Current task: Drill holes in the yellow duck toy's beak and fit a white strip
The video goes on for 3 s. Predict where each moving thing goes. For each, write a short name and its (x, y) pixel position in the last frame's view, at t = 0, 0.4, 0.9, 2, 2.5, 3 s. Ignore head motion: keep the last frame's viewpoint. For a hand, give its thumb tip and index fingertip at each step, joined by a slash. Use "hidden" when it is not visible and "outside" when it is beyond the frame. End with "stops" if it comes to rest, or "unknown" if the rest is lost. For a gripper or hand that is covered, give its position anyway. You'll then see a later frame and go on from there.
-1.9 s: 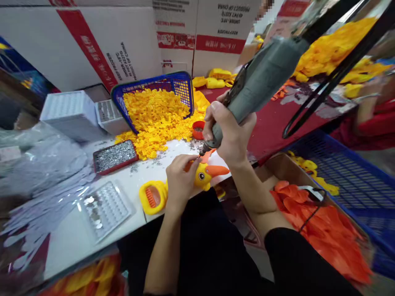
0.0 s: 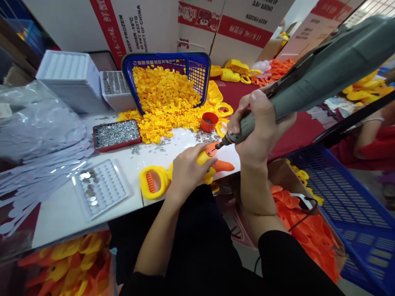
grey electric screwdriver: (318, 80) (294, 80) (271, 72) (305, 129) (297, 130) (289, 131)
yellow duck toy with orange beak: (194, 171) (193, 170) (193, 172) (183, 174) (185, 165) (186, 166)
left hand: (214, 158)/(210, 146) (215, 158)/(210, 149) (214, 158)/(207, 142) (180, 183)/(196, 163) (183, 180)/(184, 162) (127, 155)/(133, 158)
right hand: (259, 84)/(255, 99) (242, 88)/(238, 107) (210, 106)/(223, 121) (311, 112)/(316, 112) unknown

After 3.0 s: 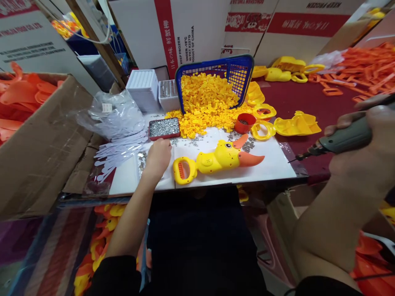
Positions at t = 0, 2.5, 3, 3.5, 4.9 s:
grey electric screwdriver: (355, 135) hidden hidden (339, 113) (328, 74)
left hand: (169, 145)/(172, 149) (253, 189)/(248, 183) (251, 195)/(245, 182) (249, 168)/(232, 138) (246, 165)/(232, 142)

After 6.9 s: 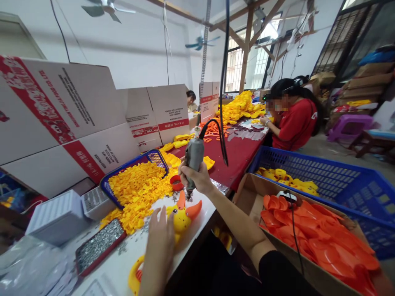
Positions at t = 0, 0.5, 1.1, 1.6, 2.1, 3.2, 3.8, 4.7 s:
grey electric screwdriver: (194, 160) (190, 162) (190, 157) (196, 170) hidden (190, 188) (172, 159) (164, 169)
yellow duck toy with orange beak: (176, 225) (165, 230) (165, 230) (165, 230) (165, 230) (165, 230) (166, 232) (169, 231)
left hand: (165, 217)/(165, 210) (130, 238)/(141, 233) (124, 243)/(127, 242) (119, 246)/(122, 248) (193, 218)/(194, 223) (199, 220)/(201, 218) (182, 206)/(171, 202) (182, 209)/(173, 206)
right hand: (180, 166)/(181, 166) (179, 165)/(181, 164) (179, 167)/(183, 162) (187, 169)/(190, 166) unknown

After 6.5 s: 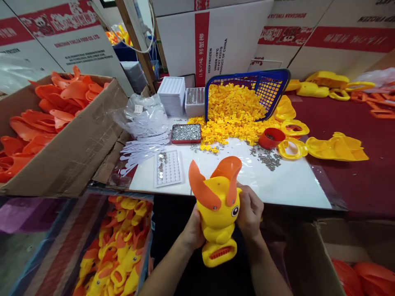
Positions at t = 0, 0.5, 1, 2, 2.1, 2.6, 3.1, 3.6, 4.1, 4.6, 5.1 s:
yellow duck toy with orange beak: (217, 212) (149, 228) (143, 226) (133, 218) (130, 220) (156, 207) (226, 181) (232, 189) (232, 190) stops
white plastic strip: hidden hidden hidden hidden hidden (191, 92) (320, 216) (259, 198) (262, 174) (267, 175) (253, 180)
left hand: (192, 211)/(224, 207) (174, 261)/(184, 214) unknown
right hand: (241, 190)/(233, 203) (214, 200)/(204, 211) (188, 210)/(195, 228) (147, 149)/(145, 150) (145, 145)/(145, 147) (187, 110)/(196, 116) (307, 208)/(296, 213) (251, 182)/(258, 182) (265, 172)/(259, 171) (266, 175)/(263, 168) (251, 181)/(252, 174)

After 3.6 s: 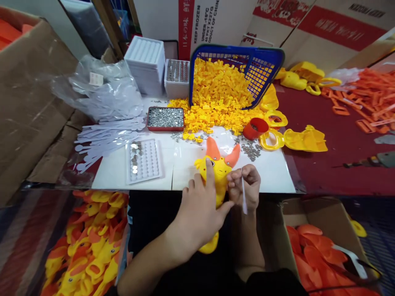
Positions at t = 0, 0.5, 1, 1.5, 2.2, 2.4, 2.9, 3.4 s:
yellow duck toy with orange beak: (215, 181) (216, 183) (214, 186) (216, 186) (217, 186) (218, 186) (217, 194) (215, 186)
white plastic strip: (244, 194) (248, 168) (253, 169) (238, 174) (242, 181) (241, 182) (219, 199) (204, 186)
left hand: (226, 198)/(212, 167) (205, 162)/(200, 172) (200, 163)/(194, 179) (201, 163)/(199, 179) (202, 164)/(197, 181) (201, 164)/(196, 181) (205, 169)/(196, 185) (201, 169)/(193, 182)
right hand: (237, 178)/(243, 177) (251, 166)/(244, 164) (252, 169)/(250, 163) (236, 176)/(239, 170) (230, 176)/(228, 172) (230, 175)/(226, 174) (230, 179)/(231, 167) (226, 170)/(229, 153)

